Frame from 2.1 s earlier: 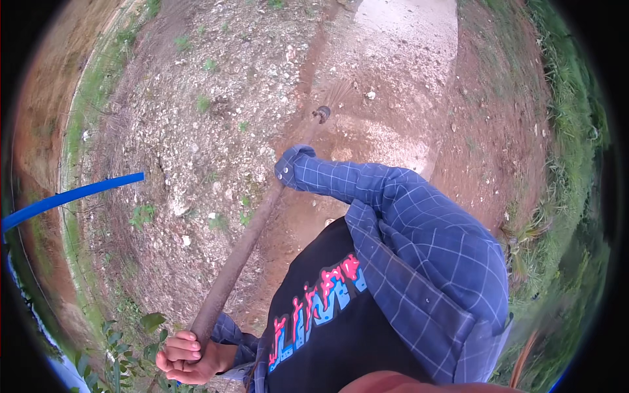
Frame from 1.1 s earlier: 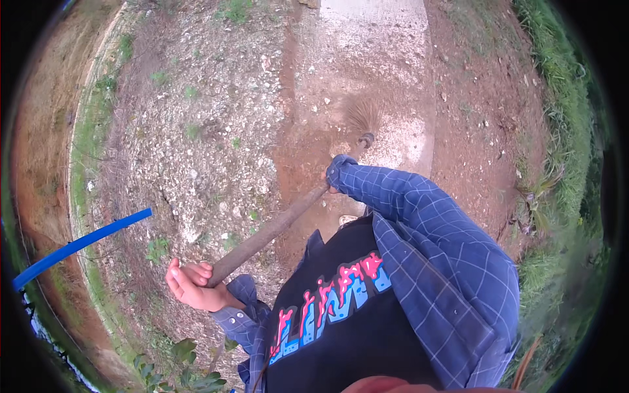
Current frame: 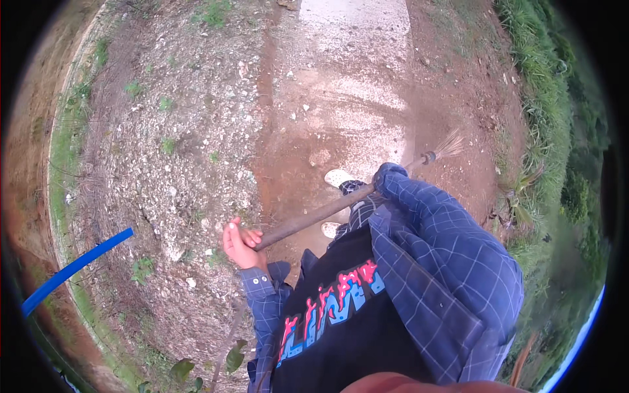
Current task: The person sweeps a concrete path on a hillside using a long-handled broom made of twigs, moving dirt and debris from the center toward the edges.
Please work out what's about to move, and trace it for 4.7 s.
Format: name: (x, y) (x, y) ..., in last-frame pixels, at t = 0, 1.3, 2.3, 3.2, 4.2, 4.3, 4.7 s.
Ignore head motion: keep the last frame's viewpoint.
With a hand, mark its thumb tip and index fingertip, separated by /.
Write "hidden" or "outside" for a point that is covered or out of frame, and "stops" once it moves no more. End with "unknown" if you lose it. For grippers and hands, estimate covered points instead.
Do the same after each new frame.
long-handled twig broom: (344, 202) (348, 154) (289, 198) (316, 288) (286, 314) (291, 316) (352, 314)
left hand: (227, 227)/(236, 222) (184, 265)/(206, 239) (191, 382)/(196, 365) outside outside outside (260, 377)/(271, 373)
right hand: (379, 187)/(379, 185) (365, 148)/(361, 136) (303, 163)/(297, 155) (326, 243)/(328, 237) (294, 262)/(288, 253) (294, 267)/(292, 260) (373, 281)/(370, 274)

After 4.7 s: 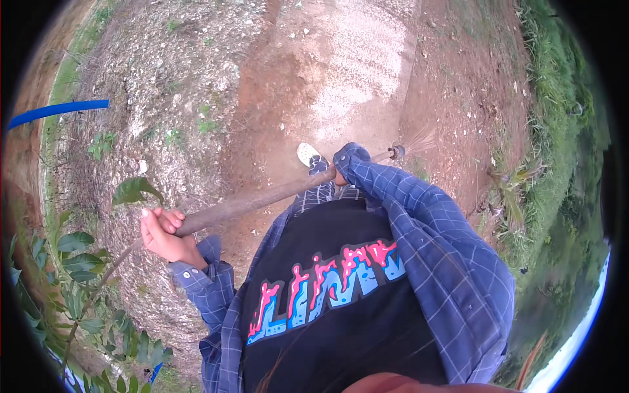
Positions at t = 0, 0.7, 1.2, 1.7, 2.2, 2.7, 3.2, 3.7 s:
long-handled twig broom: (303, 185) (267, 215) (272, 253) (288, 269) (267, 251) (335, 200) (263, 126) (340, 147)
left hand: (142, 217)/(158, 218) (218, 344)/(230, 336) (204, 369)/(209, 358) (210, 323)/(220, 323) (201, 368)/(211, 362) (190, 217)/(204, 221) (178, 360)/(191, 333) (182, 144)/(198, 151)
right hand: (341, 178)/(338, 171) (291, 180)/(282, 175) (299, 211)/(294, 203) (326, 234)/(324, 231) (284, 202)/(282, 199) (365, 189)/(364, 185) (271, 118)/(266, 112) (371, 147)/(363, 140)

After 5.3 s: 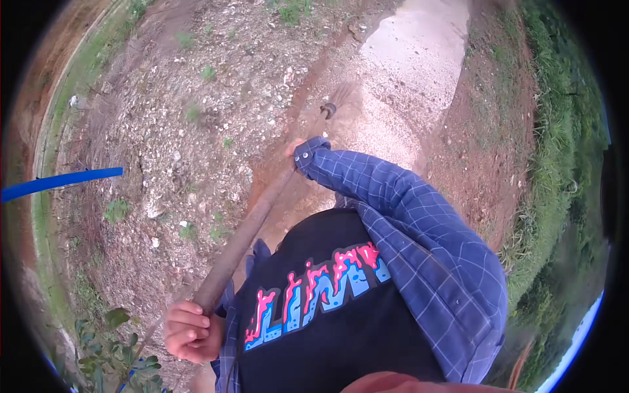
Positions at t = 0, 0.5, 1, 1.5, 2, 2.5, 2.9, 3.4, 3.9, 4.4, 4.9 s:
long-handled twig broom: (279, 183) (293, 138) (293, 117) (286, 118) (295, 96) (311, 77) (369, 103) (369, 89) (367, 129) (350, 131) (358, 197)
left hand: (180, 353)/(192, 336) (136, 284)/(157, 266) (134, 223)/(157, 208) (105, 224)/(135, 212) (124, 185)/(153, 179) (103, 95)/(130, 98) (291, 57)/(299, 69) (225, 51)/(245, 59) (287, 51)/(295, 67) (151, 156)/(182, 157) (265, 153)/(276, 165)
right hand: (296, 158)/(294, 155) (302, 139)/(296, 138) (309, 121)/(303, 120) (297, 129)/(288, 125) (301, 103)/(295, 103) (311, 97)/(303, 94) (371, 119)/(367, 115) (371, 112)/(369, 107) (367, 151)/(364, 145) (354, 145)/(349, 138) (366, 203)/(362, 198)

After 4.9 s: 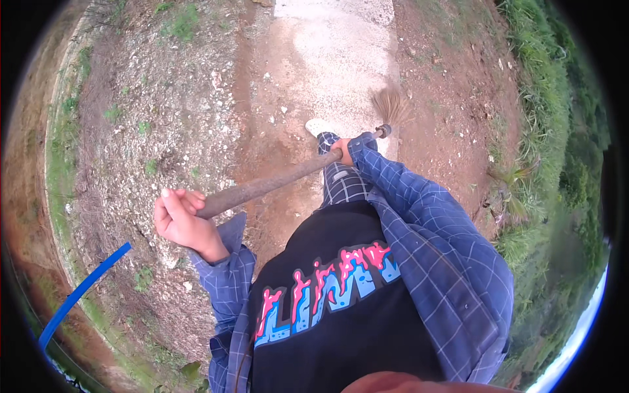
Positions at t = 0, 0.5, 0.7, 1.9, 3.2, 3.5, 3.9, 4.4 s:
long-handled twig broom: (313, 165) (289, 212) (294, 209) (265, 31) outside outside outside outside
left hand: (164, 194)/(180, 197) (164, 370)/(174, 361) (185, 366)/(195, 351) (122, 143)/(149, 132) outside outside unknown
right hand: (343, 159)/(336, 156) (312, 174)/(304, 172) (309, 176)/(301, 176) (289, 39)/(281, 40) (260, 1)/(256, 3) (279, 3)/(283, 7) outside outside

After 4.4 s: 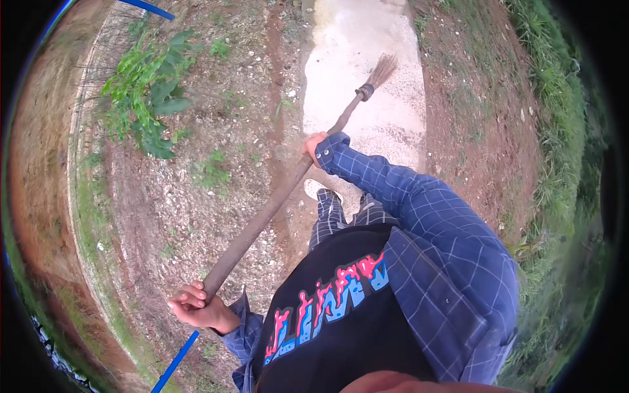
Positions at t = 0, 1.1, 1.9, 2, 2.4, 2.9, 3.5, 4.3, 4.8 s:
long-handled twig broom: (296, 175) (300, 208) (405, 234) (392, 230) (338, 171) (331, 69) (327, 9) (347, 1) outside
left hand: (169, 299)/(188, 298) outside (292, 231)/(304, 239) (260, 255)/(275, 260) (246, 337)/(256, 322) (203, 75)/(223, 94) (125, 14)/(150, 12) outside outside
right hand: (316, 157)/(307, 153) (306, 190)/(304, 184) (436, 223)/(441, 220) (424, 211)/(428, 206) (355, 142)/(352, 137) (335, 87)/(339, 86) (341, 51)/(343, 49) (383, 35)/(390, 37) outside

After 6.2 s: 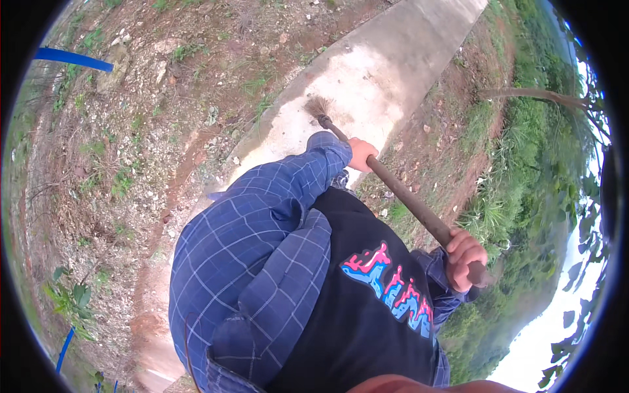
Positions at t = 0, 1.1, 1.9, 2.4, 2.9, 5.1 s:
long-handled twig broom: (378, 169) (448, 65) (423, 83) (449, 74) (384, 93) (259, 143)
left hand: (373, 169)/(371, 162) (431, 76)/(430, 73) (394, 103)/(390, 102) (424, 77)/(417, 77) (367, 98)/(360, 102) (257, 130)/(250, 133)
right hand: (461, 276)/(464, 267) (525, 101)/(523, 107) (510, 41)/(508, 49) (571, 74)/(562, 69) (522, 28)/(519, 37) (410, 145)/(409, 130)

